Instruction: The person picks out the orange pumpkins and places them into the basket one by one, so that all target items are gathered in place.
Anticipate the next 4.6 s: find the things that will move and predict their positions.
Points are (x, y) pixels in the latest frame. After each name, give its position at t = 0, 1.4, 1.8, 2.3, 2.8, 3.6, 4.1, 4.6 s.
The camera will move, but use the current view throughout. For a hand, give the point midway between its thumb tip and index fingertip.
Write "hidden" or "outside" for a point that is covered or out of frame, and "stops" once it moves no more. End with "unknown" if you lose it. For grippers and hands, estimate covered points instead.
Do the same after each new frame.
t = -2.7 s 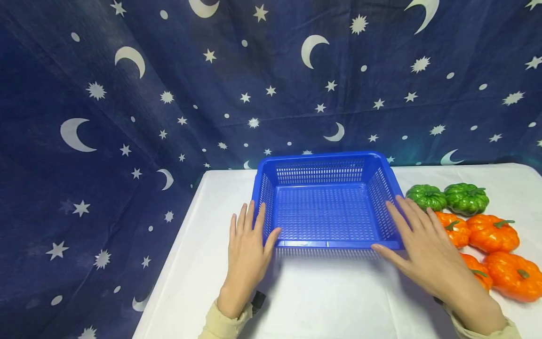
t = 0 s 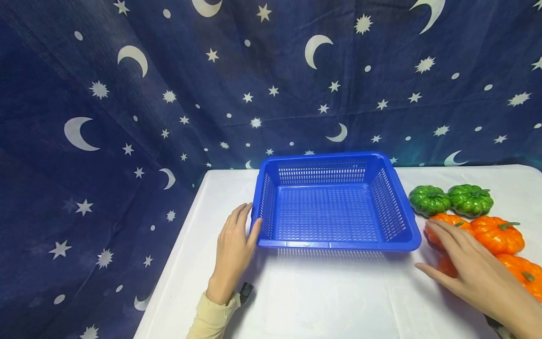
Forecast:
small orange pumpkin: (451, 268) (451, 268) (461, 272) (461, 273) (460, 272) (460, 268) (462, 262) (459, 251)
right hand: (423, 246) (448, 266) (451, 273) (453, 274) (451, 273) (449, 267) (446, 259) (443, 251)

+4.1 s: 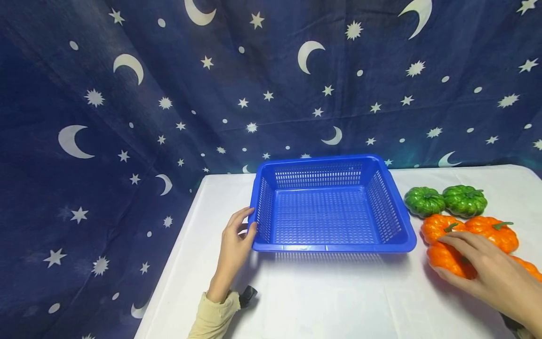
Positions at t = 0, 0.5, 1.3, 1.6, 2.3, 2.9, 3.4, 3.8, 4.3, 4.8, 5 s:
small orange pumpkin: (451, 261) (449, 251) (446, 240) (444, 237) (437, 231) (427, 227) (418, 223) (412, 221) (406, 218) (399, 216) (395, 216)
right hand: (442, 260) (438, 252) (434, 242) (433, 238) (426, 232) (415, 226) (405, 223) (399, 221) (394, 219) (388, 216) (385, 216)

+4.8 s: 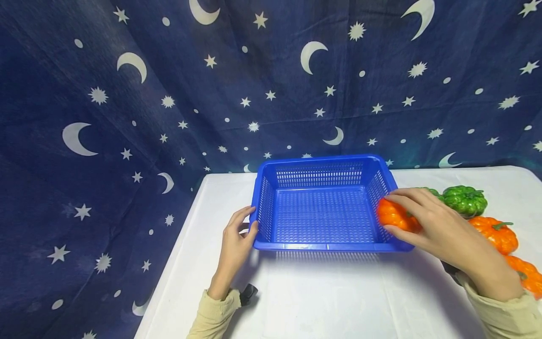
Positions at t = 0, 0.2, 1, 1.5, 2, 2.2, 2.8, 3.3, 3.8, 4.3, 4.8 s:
small orange pumpkin: (400, 216) (396, 215) (389, 214) (384, 212) (381, 212) (380, 212) (376, 213) (374, 216) (371, 217) (369, 220) (365, 221)
right hand: (389, 216) (386, 216) (376, 213) (373, 212) (371, 211) (370, 211) (366, 214) (364, 216) (362, 219) (359, 219) (356, 222)

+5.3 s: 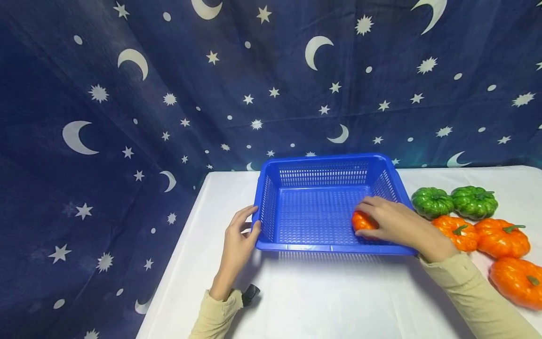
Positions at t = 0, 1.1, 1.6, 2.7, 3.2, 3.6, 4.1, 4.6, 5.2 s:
right hand: (359, 224) (357, 226) (358, 224) (374, 217) (382, 215) (388, 215) (395, 214) (404, 215) (413, 215)

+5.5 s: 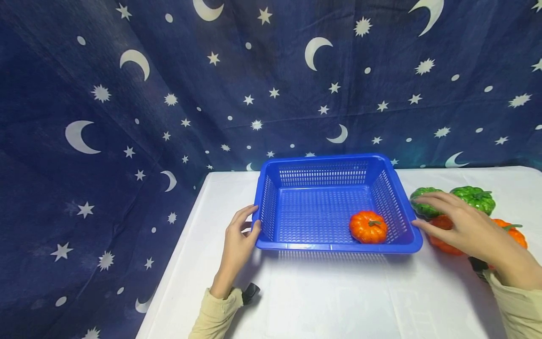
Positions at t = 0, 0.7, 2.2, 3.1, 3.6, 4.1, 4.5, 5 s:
small orange pumpkin: (448, 235) (448, 235) (448, 234) (447, 235) (446, 231) (443, 224) (441, 219) (441, 213)
right hand: (417, 214) (428, 218) (434, 230) (435, 230) (434, 225) (430, 218) (429, 213) (430, 207)

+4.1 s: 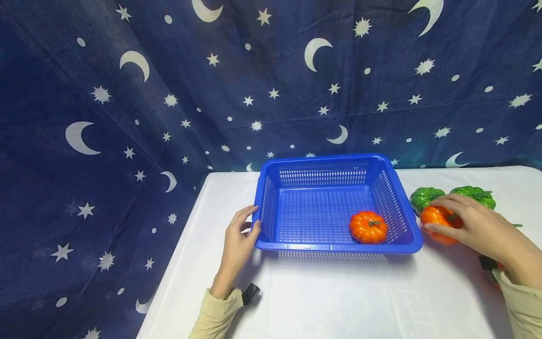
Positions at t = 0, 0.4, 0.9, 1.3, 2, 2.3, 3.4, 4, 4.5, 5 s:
small orange pumpkin: (443, 224) (441, 219) (440, 214) (439, 210) (434, 202) (431, 201) (413, 194) (398, 191) (389, 190) (382, 189)
right hand: (430, 218) (429, 213) (430, 207) (428, 203) (424, 198) (421, 195) (402, 190) (388, 188) (378, 187) (371, 187)

